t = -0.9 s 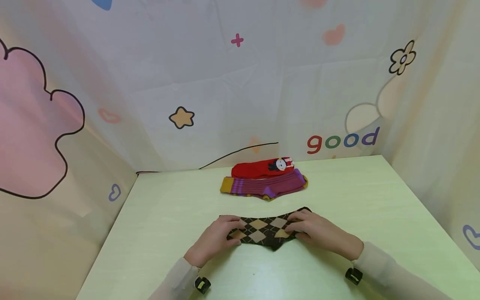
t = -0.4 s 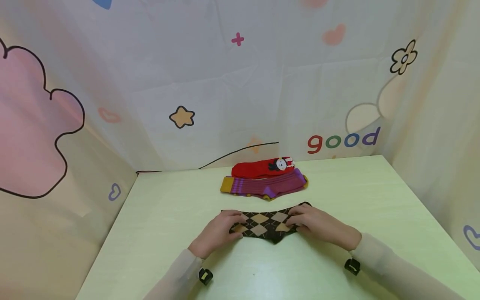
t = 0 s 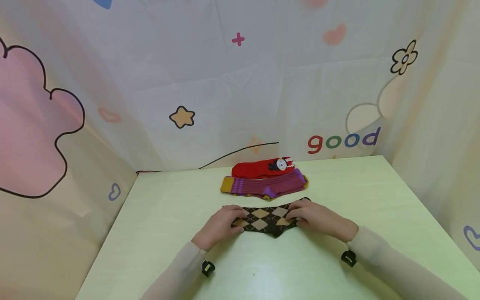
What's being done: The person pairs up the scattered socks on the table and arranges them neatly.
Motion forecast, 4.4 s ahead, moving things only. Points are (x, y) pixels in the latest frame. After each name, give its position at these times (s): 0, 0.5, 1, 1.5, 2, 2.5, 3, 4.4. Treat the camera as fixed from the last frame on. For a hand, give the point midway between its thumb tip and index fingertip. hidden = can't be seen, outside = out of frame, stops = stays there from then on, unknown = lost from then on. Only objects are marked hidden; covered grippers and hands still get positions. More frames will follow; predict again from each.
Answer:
brown argyle socks: (265, 219) (266, 213) (265, 209) stops
left hand: (248, 217) (248, 212) (248, 209) (249, 206) (249, 206) (248, 204) (240, 195) (209, 182)
right hand: (292, 217) (292, 211) (291, 207) stops

